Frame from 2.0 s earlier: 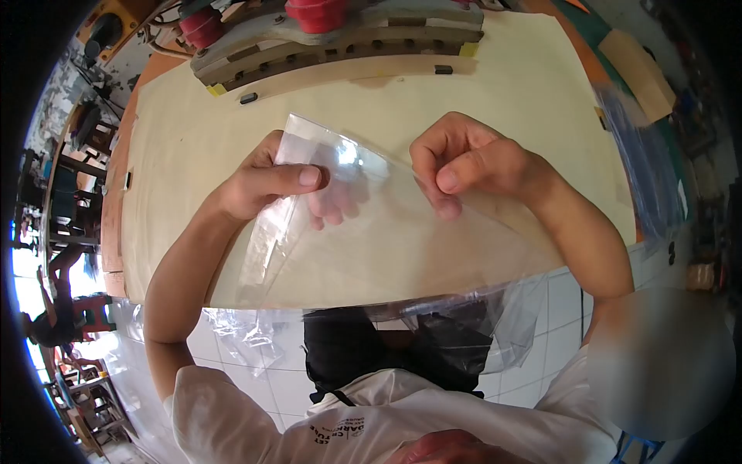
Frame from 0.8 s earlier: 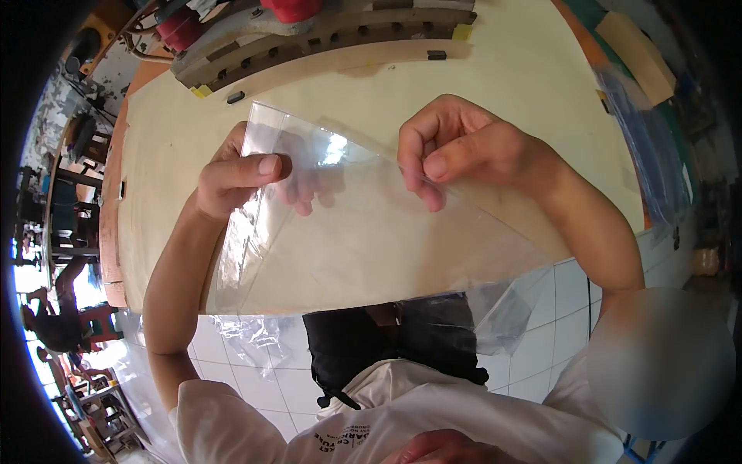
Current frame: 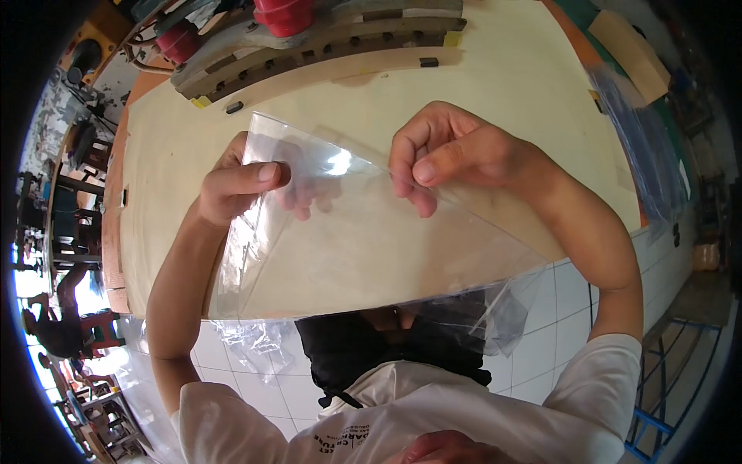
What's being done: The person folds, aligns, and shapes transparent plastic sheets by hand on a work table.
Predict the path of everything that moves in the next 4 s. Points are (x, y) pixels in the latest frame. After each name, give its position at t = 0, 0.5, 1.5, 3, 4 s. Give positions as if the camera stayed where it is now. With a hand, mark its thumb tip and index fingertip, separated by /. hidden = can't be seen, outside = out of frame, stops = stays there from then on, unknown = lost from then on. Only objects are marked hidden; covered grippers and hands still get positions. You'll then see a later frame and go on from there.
clear plastic sheet with folded edge: (369, 247) (369, 264) (338, 274) (349, 259) (347, 259)
left hand: (270, 167)/(299, 176) (336, 202)/(339, 231) (327, 211)/(342, 235) (318, 190)/(334, 219) (297, 182)/(306, 208)
right hand: (424, 179)/(405, 195) (374, 186)/(377, 197) (354, 229)/(309, 178) (357, 197)/(353, 198) (378, 200)/(388, 215)

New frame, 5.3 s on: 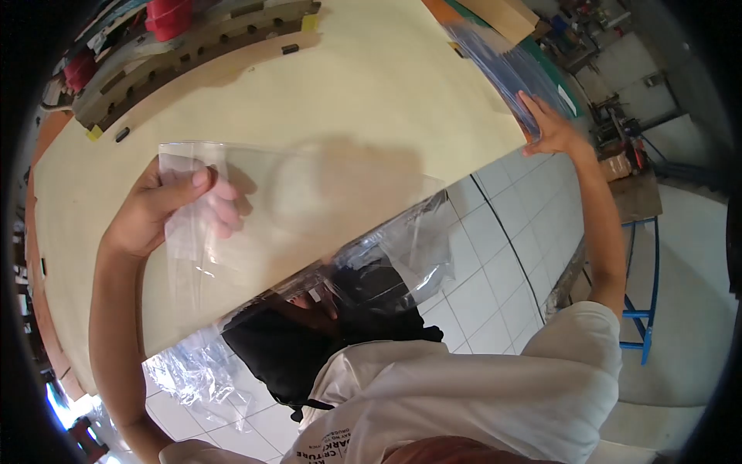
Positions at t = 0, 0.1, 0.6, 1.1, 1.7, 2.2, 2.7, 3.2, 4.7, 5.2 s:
clear plastic sheet with folded edge: (304, 232) (308, 234) (301, 236) (304, 241) (270, 258) (252, 252) (242, 238) (258, 238) (243, 230) (236, 224)
stack of bluish transparent plastic sheets: (510, 77) (509, 78) (519, 69) (529, 61) (512, 73) stops
left hand: (208, 170)/(226, 179) (209, 168)/(225, 178) (206, 171)/(226, 179) (208, 176)/(230, 185) (200, 179)/(224, 190) (195, 180)/(219, 184) stops
right hand: (533, 152)/(522, 95) (531, 150)/(523, 95) (563, 102)/(559, 85) (575, 87)/(578, 69) (403, 116)/(378, 91) (225, 193)/(254, 201) (229, 180)/(252, 195) (228, 109)/(231, 176) (239, 109)/(236, 165) (237, 140)/(250, 158)

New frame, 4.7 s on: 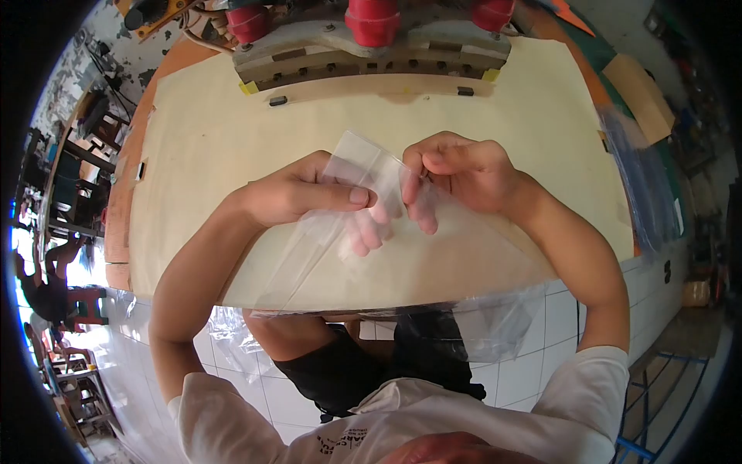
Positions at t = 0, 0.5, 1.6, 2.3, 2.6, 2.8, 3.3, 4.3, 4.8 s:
left hand: (365, 199)/(380, 213) (365, 198)/(380, 209) (343, 171)/(373, 195) (358, 175)/(375, 171) (356, 177)/(373, 174) (353, 183)/(369, 181) (354, 185)/(369, 184) (365, 180)/(379, 183) (352, 194)/(342, 203)
right hand: (432, 157)/(409, 203) (423, 186)/(424, 202) (402, 181)/(404, 194) (396, 190)/(404, 204) (394, 198)/(405, 211) (391, 203)/(405, 214) (389, 206)/(401, 216) (398, 183)/(402, 197) (409, 163)/(403, 192)

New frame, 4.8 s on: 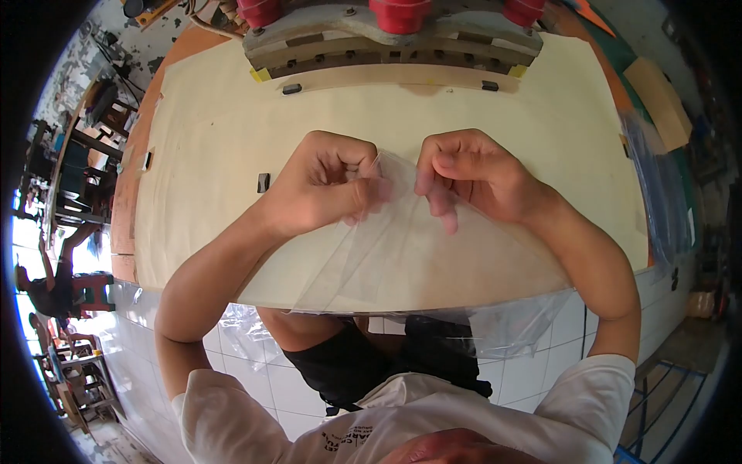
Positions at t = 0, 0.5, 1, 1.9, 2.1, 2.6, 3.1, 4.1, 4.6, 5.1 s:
left hand: (373, 193)/(361, 202) (363, 189)/(346, 200) (344, 163)/(375, 167) (380, 184)/(399, 196) (364, 181)/(388, 190) (349, 163)/(371, 176) (344, 151)/(371, 166) (348, 154)/(372, 166) (351, 158)/(374, 173) (358, 160)/(378, 174)
right hand: (437, 163)/(428, 193) (443, 174)/(430, 192) (450, 192)/(438, 201) (433, 181)/(436, 199) (445, 196)/(443, 213) (507, 274)/(516, 257) (514, 244)/(521, 234) (511, 260)/(516, 235) (495, 247)/(517, 233) (474, 124)/(501, 154)

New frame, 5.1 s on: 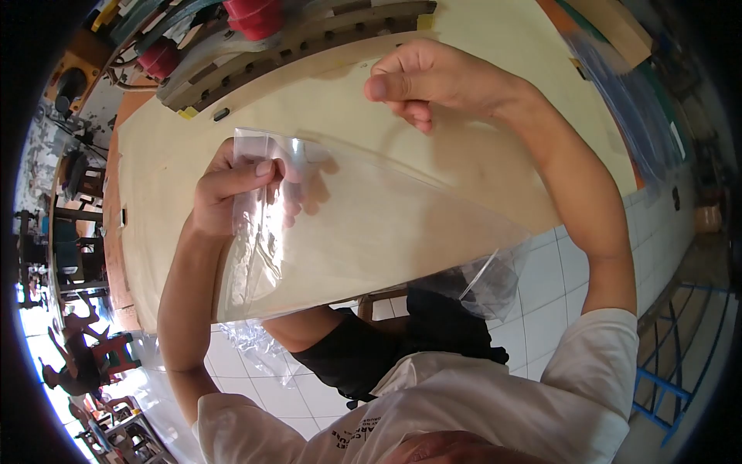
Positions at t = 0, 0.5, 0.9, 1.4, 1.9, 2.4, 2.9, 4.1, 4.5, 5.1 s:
clear plastic sheet with folded edge: (362, 238) (339, 234) (340, 233) (344, 234) (343, 234) (341, 233) (343, 234) (345, 237) (353, 230) (366, 220)
left hand: (262, 164)/(290, 170) (273, 171)/(300, 173) (281, 171)/(308, 174) (283, 174)/(308, 175) (289, 177)/(308, 180) (287, 179)/(306, 179) (292, 177)/(313, 180) (298, 174)/(318, 178) (298, 171)/(316, 179) (296, 180)/(316, 191)
right hand: (360, 90)/(410, 109) (332, 128)/(337, 149) (328, 140)/(335, 154) (336, 147)/(343, 158) (345, 150)/(342, 156) (345, 151)/(340, 156) (340, 156)/(340, 158) (344, 163)/(359, 171) (350, 147)/(364, 156) (382, 101)/(390, 113)

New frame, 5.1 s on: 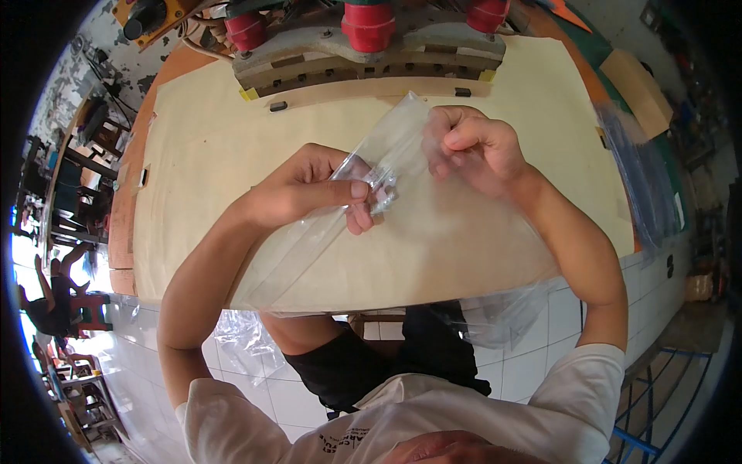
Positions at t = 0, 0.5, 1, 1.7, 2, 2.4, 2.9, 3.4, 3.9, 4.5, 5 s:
left hand: (365, 190)/(376, 204) (364, 197)/(375, 206) (362, 194)/(377, 206) (361, 194)/(378, 209) (354, 198)/(377, 210) (332, 194)/(376, 211) (345, 177)/(378, 207) (348, 186)/(379, 208) (348, 183)/(377, 210) (353, 180)/(377, 208) (355, 183)/(377, 206)
right hand: (451, 141)/(453, 153) (434, 125)/(442, 151) (430, 125)/(437, 149) unknown

